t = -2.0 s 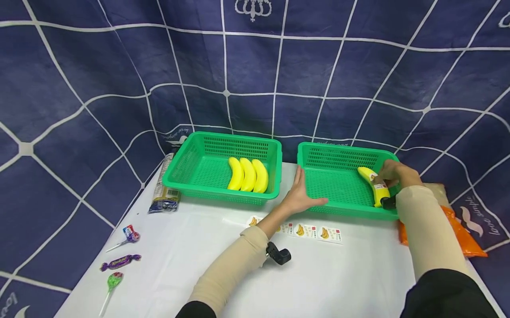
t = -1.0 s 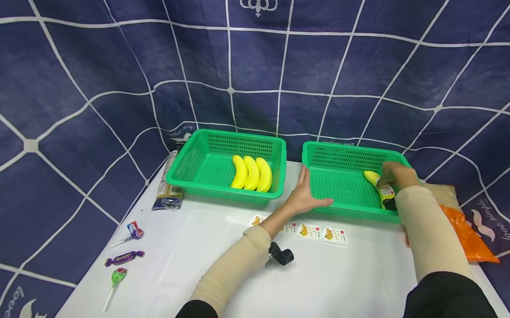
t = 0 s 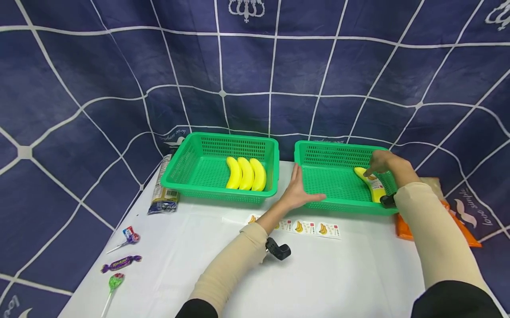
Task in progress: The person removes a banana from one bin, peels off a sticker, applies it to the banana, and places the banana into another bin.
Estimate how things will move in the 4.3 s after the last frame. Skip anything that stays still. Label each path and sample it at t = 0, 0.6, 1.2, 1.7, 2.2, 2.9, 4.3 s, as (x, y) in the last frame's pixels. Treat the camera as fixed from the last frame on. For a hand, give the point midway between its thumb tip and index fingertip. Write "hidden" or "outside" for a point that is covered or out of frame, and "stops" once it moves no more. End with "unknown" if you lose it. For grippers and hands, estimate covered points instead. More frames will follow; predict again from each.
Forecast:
left hand: (310, 179) (270, 169) (175, 169) stops
right hand: (370, 176) (370, 173) (371, 175) (368, 177) (362, 179) (312, 171) (235, 160)

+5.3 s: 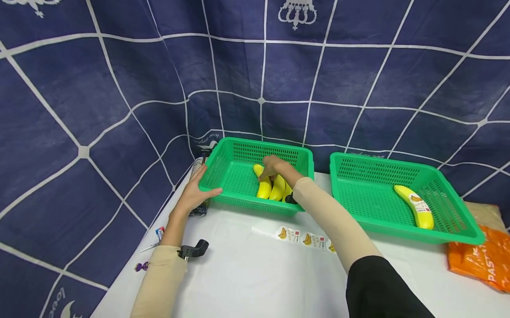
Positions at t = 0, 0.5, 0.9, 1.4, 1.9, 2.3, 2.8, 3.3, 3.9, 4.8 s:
yellow banana: (265, 183) (263, 183) (264, 183) (268, 179) (277, 174) (290, 176) (314, 189) (328, 235) (333, 274) (331, 284)
right hand: (259, 178) (258, 177) (260, 176) (264, 171) (274, 164) (288, 166) (313, 180) (325, 228) (329, 268) (329, 281)

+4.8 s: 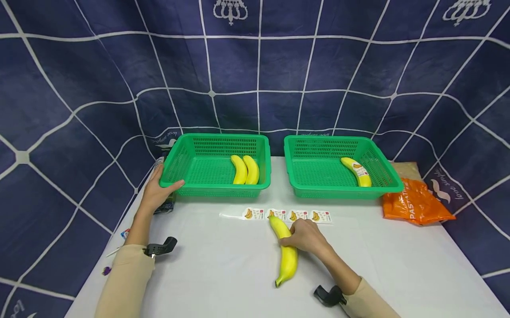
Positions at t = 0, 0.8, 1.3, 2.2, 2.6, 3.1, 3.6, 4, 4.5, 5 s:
left hand: (164, 172) (208, 209) (244, 221) (240, 224) unknown
right hand: (285, 247) (284, 249) (283, 248) (283, 248) (282, 240) (251, 221) (239, 216) (242, 216) stops

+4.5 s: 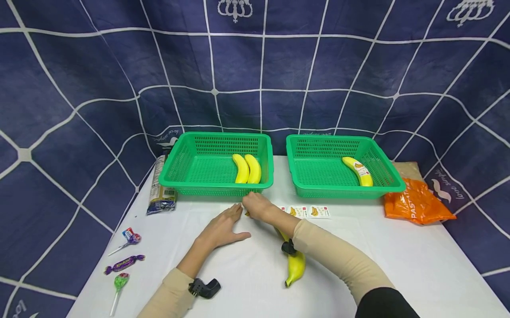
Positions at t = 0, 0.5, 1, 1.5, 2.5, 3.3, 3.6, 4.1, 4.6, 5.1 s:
white sticker with banana picture: (248, 214) (248, 214) (247, 213) (248, 213) (252, 212) (267, 206) (274, 210) (282, 213) (288, 213) (290, 216)
left hand: (242, 223) (242, 223) (242, 223) (242, 223) (242, 224) (241, 222) (242, 221) (269, 229) (290, 238) (290, 240)
right hand: (246, 214) (246, 214) (248, 212) (246, 212) (250, 209) (261, 201) (267, 203) (274, 204) (278, 205) (282, 208)

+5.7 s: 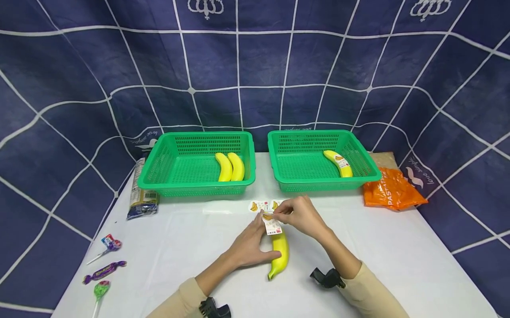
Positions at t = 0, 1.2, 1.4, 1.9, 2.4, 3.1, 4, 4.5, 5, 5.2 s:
white sticker with banana picture: (272, 223) (277, 234) stops
right hand: (271, 219) (276, 230) (276, 231) (276, 232) (275, 231) (275, 229) (279, 231) (280, 236) (278, 231) (278, 231)

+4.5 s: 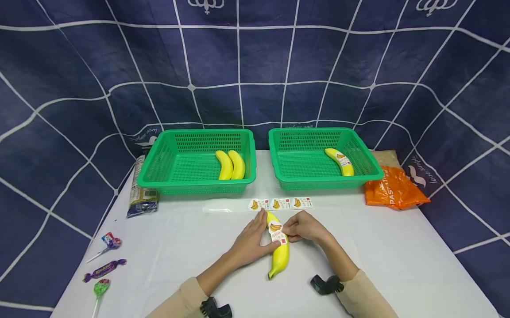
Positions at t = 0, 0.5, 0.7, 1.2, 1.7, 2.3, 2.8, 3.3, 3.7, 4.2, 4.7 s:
right hand: (281, 235) (279, 230) (279, 230) (278, 230) (279, 230) (279, 231) (277, 231) (276, 229) (270, 230) (268, 234) (270, 234)

